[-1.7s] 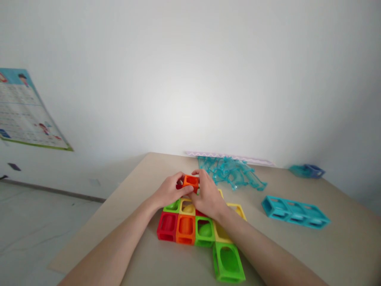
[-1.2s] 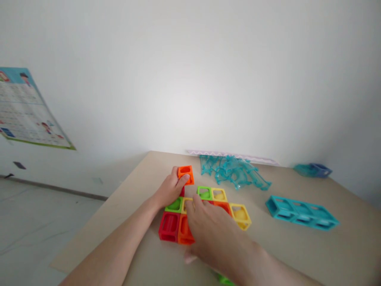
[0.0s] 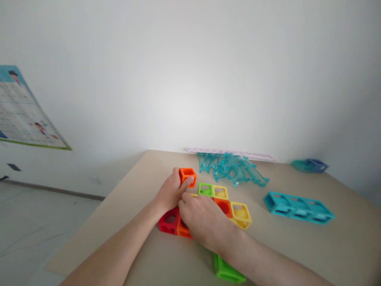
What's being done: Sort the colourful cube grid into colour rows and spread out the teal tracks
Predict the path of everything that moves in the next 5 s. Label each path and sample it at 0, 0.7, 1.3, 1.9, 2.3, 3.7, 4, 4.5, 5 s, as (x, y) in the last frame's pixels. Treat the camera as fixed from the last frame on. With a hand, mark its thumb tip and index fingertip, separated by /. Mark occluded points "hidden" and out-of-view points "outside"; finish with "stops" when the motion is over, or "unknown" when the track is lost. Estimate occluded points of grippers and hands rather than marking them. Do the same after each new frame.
orange cube: (188, 176) (188, 177) (188, 177) (188, 178) (185, 176) (183, 183) (185, 181) (185, 182) (183, 179)
orange cube: (183, 227) (179, 227) (185, 228) (183, 224) (203, 177) (193, 177) (191, 173) (191, 173) (188, 170)
yellow cube: (241, 214) (241, 214) (239, 208) (241, 212) (241, 212) (241, 212) (241, 212) (241, 212) (229, 200)
yellow cube: (225, 231) (225, 231) (230, 245) hidden hidden (225, 226) (225, 226) (202, 215) (203, 217)
green cube: hidden hidden (204, 242) (205, 233) (206, 225) (206, 225) (206, 225) (186, 222) (184, 219)
green cube: (228, 269) (232, 266) (235, 264) (232, 259) (232, 259) (232, 259) (232, 259) (201, 256) (204, 244)
left hand: (192, 177)/(184, 178) (191, 178)/(184, 179) (193, 180)/(184, 180) (192, 180)/(184, 180) (189, 181)/(185, 176) (194, 190)/(191, 170) (194, 182)/(187, 169) (194, 183)/(188, 170) (190, 180)/(184, 169)
right hand: (190, 211)/(185, 215) (187, 222)/(184, 219) (187, 228)/(191, 226) (187, 227)/(190, 232) (209, 186)/(206, 190) (207, 181)/(204, 172) (234, 245)/(217, 226) (208, 249)/(194, 237) (220, 212)/(217, 211)

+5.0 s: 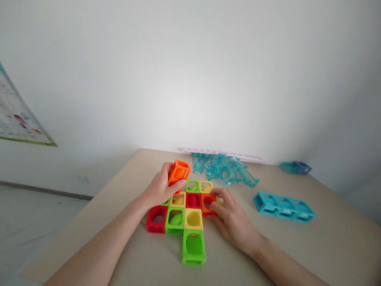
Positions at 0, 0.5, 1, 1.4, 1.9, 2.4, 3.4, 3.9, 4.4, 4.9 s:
orange cube: (176, 179) (176, 179) (176, 179) (175, 179) (175, 178) (174, 178) (173, 184) (175, 190) (173, 190) (177, 190)
orange cube: (181, 170) (181, 170) (181, 170) (181, 170) (180, 170) (179, 170) (189, 183) (190, 192) (189, 193) (193, 193)
orange cube: (208, 204) (211, 217) (211, 222) (205, 216) (212, 212) (212, 216) (207, 184) (207, 195) (206, 196) (211, 195)
yellow cube: (221, 200) (226, 225) (218, 223) (212, 222) stops
left hand: (183, 180)/(178, 169) (182, 180)/(177, 169) (182, 179)/(176, 169) (182, 179)/(176, 169) (182, 178)/(176, 168) (182, 178)/(177, 167) (184, 192)/(185, 176) (184, 191)/(187, 182) (184, 197)/(186, 187) (185, 204)/(189, 171)
right hand: (212, 212)/(208, 211) (217, 233)/(210, 232) (206, 232)/(205, 216) (209, 223)/(205, 203) (210, 226)/(213, 212) (206, 224)/(208, 206) (212, 187)/(208, 168) (208, 190)/(201, 179) (209, 200)/(201, 187) (201, 201)/(201, 183)

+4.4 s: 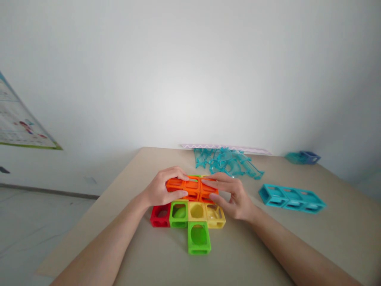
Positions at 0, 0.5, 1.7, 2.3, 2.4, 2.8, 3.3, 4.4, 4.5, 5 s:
orange cube: (174, 187) (178, 186) (294, 224) (307, 227) (310, 226) stops
orange cube: (191, 188) (195, 188) (312, 234) (326, 238) (329, 237) (339, 233) stops
orange cube: (208, 191) (213, 190) hidden hidden hidden (369, 239) stops
red cube: hidden hidden (173, 186) (173, 186) (173, 186) (173, 186) (171, 180) (183, 184) (185, 185) (191, 196)
left hand: (186, 193)/(188, 182) (188, 200)/(190, 167) (186, 193)/(191, 187) (186, 193)/(192, 189) (186, 193)/(192, 189) (175, 169)/(176, 169) (172, 174)/(175, 176) (189, 187)/(189, 187) (189, 190)/(190, 188) (182, 186)/(182, 181)
right hand: (212, 195)/(203, 183) (204, 196)/(203, 178) (286, 199)/(279, 183) (302, 203)/(302, 184) (303, 202)/(302, 183) (226, 185)/(221, 177) (212, 180)/(208, 175) (208, 187)/(206, 175) (200, 197)/(198, 177) (196, 202)/(190, 186)

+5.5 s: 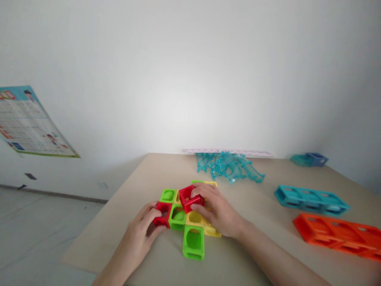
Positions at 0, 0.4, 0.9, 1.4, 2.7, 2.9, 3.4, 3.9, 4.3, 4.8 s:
red cube: (191, 199) (191, 198) (193, 199) (209, 179) (191, 174) (190, 173) (192, 176) (191, 176) (192, 176) (194, 183)
red cube: (162, 214) (159, 222) (155, 175) (187, 184) (181, 184) (180, 183) (181, 186) (180, 185) (181, 185) (178, 187)
red cube: (192, 196) (192, 196) (192, 196) (192, 196) (192, 196) (192, 196) (195, 194) (195, 199) (199, 194) (212, 177)
yellow cube: (212, 229) (212, 229) (212, 229) (212, 229) (212, 229) (212, 229) (213, 215) (212, 227) stops
green cube: (168, 195) (168, 195) (168, 195) (168, 195) (168, 195) (168, 195) (166, 208) stops
green cube: (193, 242) (193, 242) (193, 242) (193, 242) (193, 242) (193, 242) (200, 237) (191, 248) stops
left hand: (163, 222)/(162, 219) (160, 227)/(158, 228) (161, 183)/(150, 167) (189, 191)/(188, 180) (186, 181)/(185, 177) (185, 180)/(184, 177) (186, 182)/(185, 178) (186, 182)/(184, 178) (187, 183)/(185, 178) (188, 193)/(188, 178)
right hand: (193, 205)/(192, 200) (193, 205)/(191, 200) (195, 209)/(193, 202) (210, 189)/(215, 186) (204, 191)/(195, 182) (207, 189)/(202, 180) (201, 194)/(193, 196) (199, 203)/(200, 201) (198, 201)/(206, 201) (214, 183)/(220, 186)

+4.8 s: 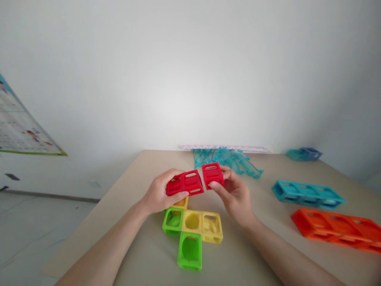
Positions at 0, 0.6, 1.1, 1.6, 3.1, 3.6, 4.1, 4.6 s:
orange cube: (308, 223) (308, 223) (308, 223) (308, 223) (308, 223) (314, 234) (323, 249) (330, 248)
orange cube: (336, 229) (336, 229) (336, 229) (336, 229) (336, 229) (342, 242) (354, 258) (360, 257)
orange cube: (365, 234) (365, 234) (365, 234) (365, 234) (365, 234) (370, 252) outside outside
red cube: (192, 182) (189, 190) (189, 191) (192, 190) (300, 181) stops
red cube: (175, 186) (172, 190) (171, 190) (174, 188) (281, 183) stops
red cube: (213, 176) (207, 191) (207, 193) (208, 193) (320, 183) stops
row of teal cubes: (308, 195) (308, 195) (308, 195) (308, 195) (308, 195) (307, 201) (312, 209) (316, 208)
left hand: (186, 192)/(186, 176) (183, 196)/(185, 183) (183, 196)/(185, 184) (185, 198)/(186, 173) (183, 193)/(189, 186) stops
right hand: (213, 181)/(220, 184) (199, 200)/(200, 182) (199, 202)/(200, 183) (200, 199)/(200, 184) (299, 175)/(288, 164) (290, 192)/(280, 177) (293, 198)/(285, 179) (300, 194)/(294, 175)

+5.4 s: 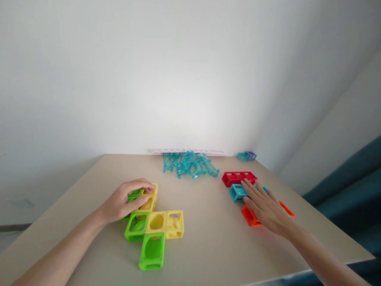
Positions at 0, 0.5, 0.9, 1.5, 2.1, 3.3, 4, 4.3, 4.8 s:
yellow cube: (151, 190) (151, 190) (151, 190) (151, 190) (151, 190) (168, 194) (157, 191) (149, 182) (149, 181)
yellow cube: (174, 224) (174, 224) (174, 224) (174, 224) (168, 211) (161, 240) stops
yellow cube: (157, 222) (157, 222) (157, 222) (157, 222) (150, 216) (142, 232) stops
green cube: (136, 194) (136, 194) (136, 194) (136, 194) (136, 194) (143, 191) (141, 194) stops
green cube: (126, 217) (126, 217) (126, 217) (126, 217) (126, 217) (133, 208) stops
green cube: (136, 226) (136, 226) (136, 226) (136, 226) (130, 226) (124, 229) stops
green cube: (152, 251) (152, 251) (152, 251) (152, 251) (152, 241) (129, 264) stops
left hand: (147, 197)/(155, 190) (147, 197)/(155, 190) (147, 198)/(155, 192) (142, 185)/(147, 183) (146, 187)/(149, 181) (150, 201)/(159, 181) (156, 195)/(159, 186) (148, 184)/(148, 182) (146, 182)/(142, 185)
right hand: (245, 198)/(240, 182) (245, 196)/(242, 181) (245, 198)/(238, 184) (233, 207)/(230, 183) (161, 224)/(158, 210) (166, 191)/(173, 194) (157, 194)/(158, 176) (153, 203)/(158, 198) (156, 208)/(161, 201)

